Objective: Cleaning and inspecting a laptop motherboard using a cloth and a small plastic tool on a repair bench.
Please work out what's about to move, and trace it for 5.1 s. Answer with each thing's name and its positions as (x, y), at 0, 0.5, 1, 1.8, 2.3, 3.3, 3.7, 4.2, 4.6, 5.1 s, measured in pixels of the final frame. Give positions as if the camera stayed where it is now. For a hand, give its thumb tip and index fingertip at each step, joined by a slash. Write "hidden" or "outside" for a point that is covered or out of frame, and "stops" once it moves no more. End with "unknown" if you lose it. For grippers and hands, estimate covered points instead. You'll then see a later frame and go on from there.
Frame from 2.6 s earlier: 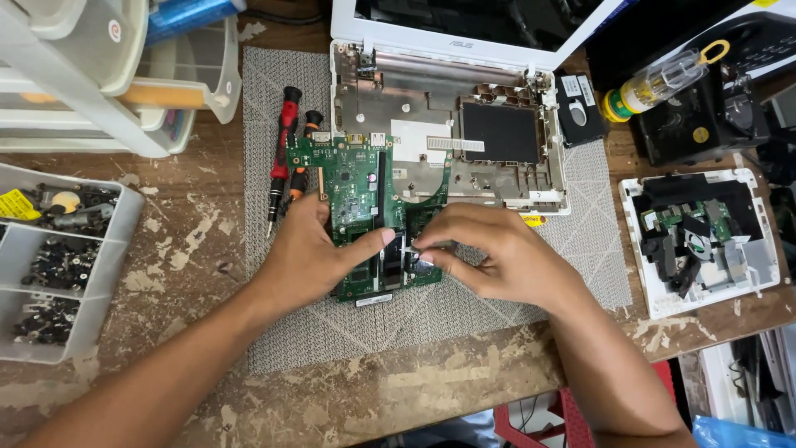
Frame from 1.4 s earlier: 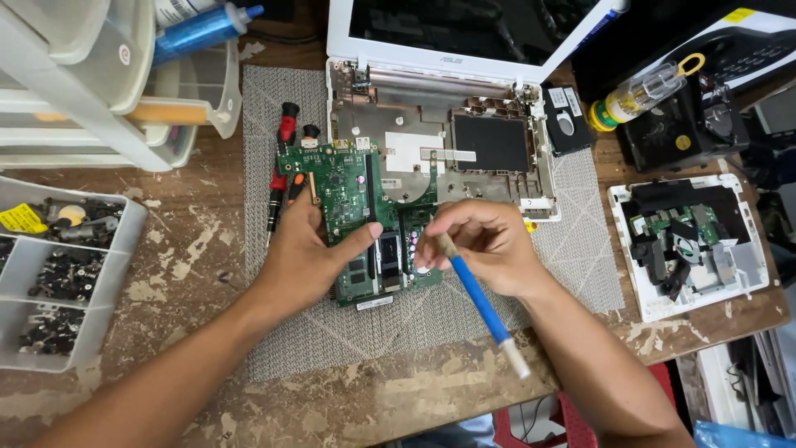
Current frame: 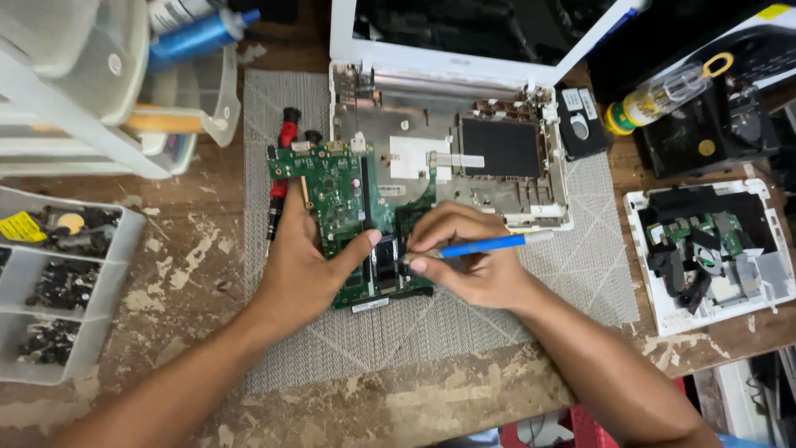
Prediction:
blue-handled scraper tool: (479, 246) (480, 239) (476, 242) (475, 240) (476, 239) (510, 277) (510, 290) (508, 280) (499, 286) (530, 237)
left hand: (363, 249)/(315, 181) (364, 265)/(302, 186) (354, 257)/(321, 181) (360, 258)/(317, 177) (364, 258)/(314, 175) (379, 264)/(298, 179) (372, 264)/(298, 186) (371, 265)/(296, 180) (358, 266)/(298, 181) (367, 265)/(297, 178)
right hand: (413, 261)/(417, 253) (414, 247)/(422, 242) (412, 244)/(420, 238) (412, 243)/(420, 240) (413, 242)/(421, 239) (516, 300)/(503, 297) (528, 308)/(510, 287) (521, 305)/(514, 299) (516, 305)/(514, 297) (499, 279)/(489, 270)

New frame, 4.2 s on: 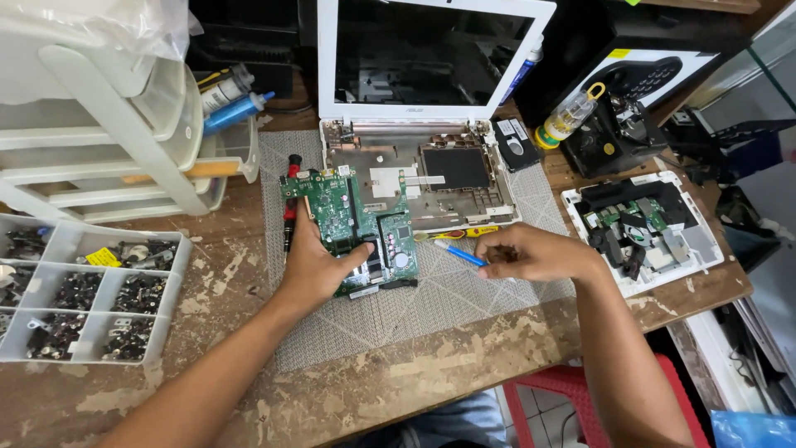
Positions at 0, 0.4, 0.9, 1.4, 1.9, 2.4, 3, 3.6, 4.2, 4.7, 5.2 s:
blue-handled scraper tool: (474, 260) (468, 266) (478, 219) (445, 219) (445, 234) (441, 240) stops
left hand: (367, 256)/(304, 204) (357, 264)/(305, 207) (363, 259)/(304, 204) (364, 260)/(311, 210) (363, 262)/(312, 212) (357, 267)/(316, 210) stops
right hand: (486, 277)/(481, 275) (483, 279)/(482, 274) (461, 252)/(454, 249) (414, 235)/(413, 228) (411, 243)/(414, 239) (403, 248)/(410, 245) stops

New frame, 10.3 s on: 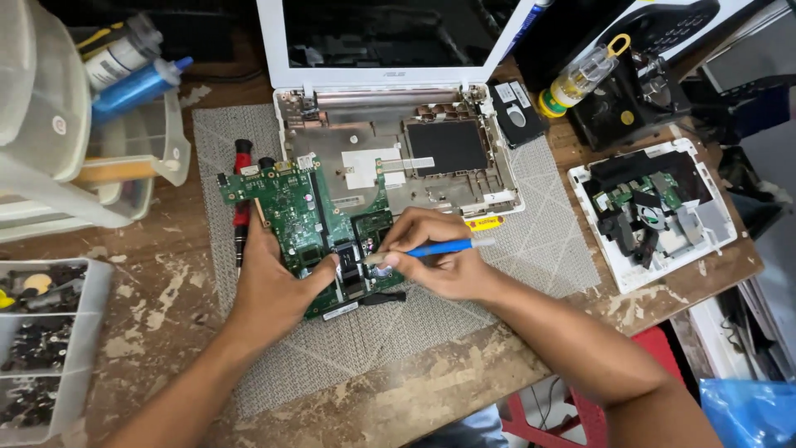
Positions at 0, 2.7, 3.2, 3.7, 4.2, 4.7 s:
small yellow-handled brush: (480, 224) (480, 224) (480, 224) (480, 224) (480, 224) (428, 226)
left hand: (333, 275)/(265, 213) (326, 265)/(269, 198) (346, 268)/(256, 198) (345, 264)/(255, 194) (342, 273)/(275, 198) (338, 257)/(276, 193)

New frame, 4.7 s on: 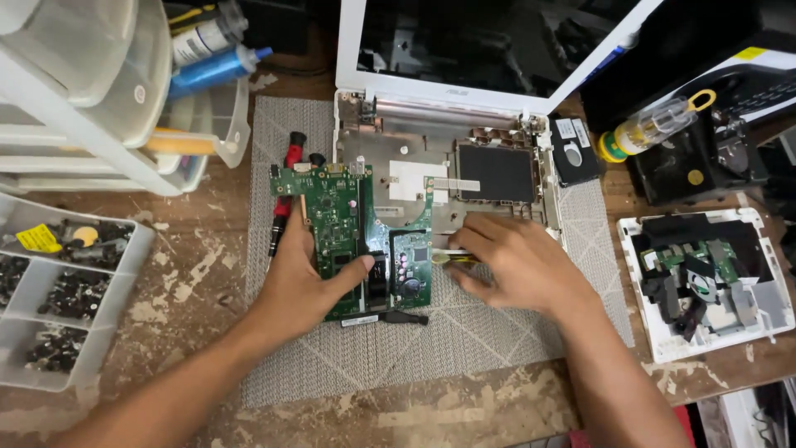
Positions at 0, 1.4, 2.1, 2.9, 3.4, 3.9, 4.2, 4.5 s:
small yellow-handled brush: (465, 258) (426, 262) (454, 266) (428, 293) stops
left hand: (370, 272)/(321, 195) (350, 246)/(311, 207) (352, 255)/(315, 210) unknown
right hand: (460, 268)/(461, 254) (410, 265)/(400, 265) (433, 261)/(426, 260) (399, 295)/(406, 300) (398, 294)/(406, 298) (399, 298)/(407, 305) (399, 303)/(405, 311) (411, 293)/(414, 296)

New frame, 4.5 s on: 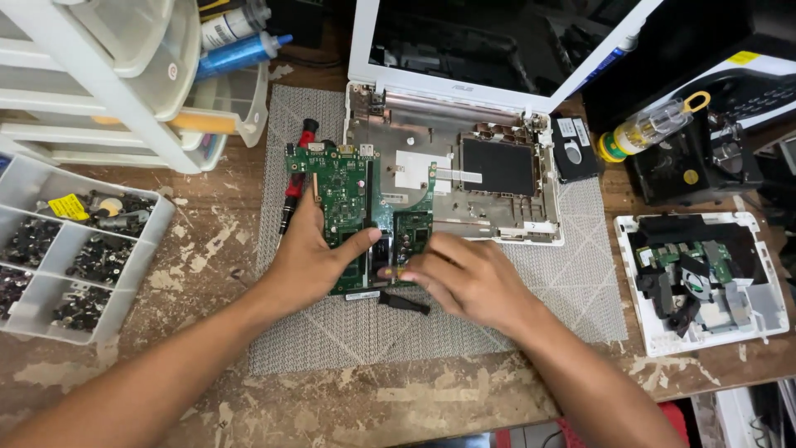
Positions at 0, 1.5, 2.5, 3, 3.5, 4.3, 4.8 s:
green laptop motherboard: hidden hidden (364, 223) (363, 228) (362, 233) (364, 243) (359, 241)
small yellow-handled brush: (429, 271) (424, 271) (433, 244) (432, 238) (470, 225) (480, 214) (464, 238)
right hand: (413, 271)/(416, 275) (396, 287)/(408, 286) (414, 245)/(425, 246) (406, 244)/(418, 243) (456, 228)/(461, 228) (467, 219)/(473, 227) (454, 240)/(460, 247)

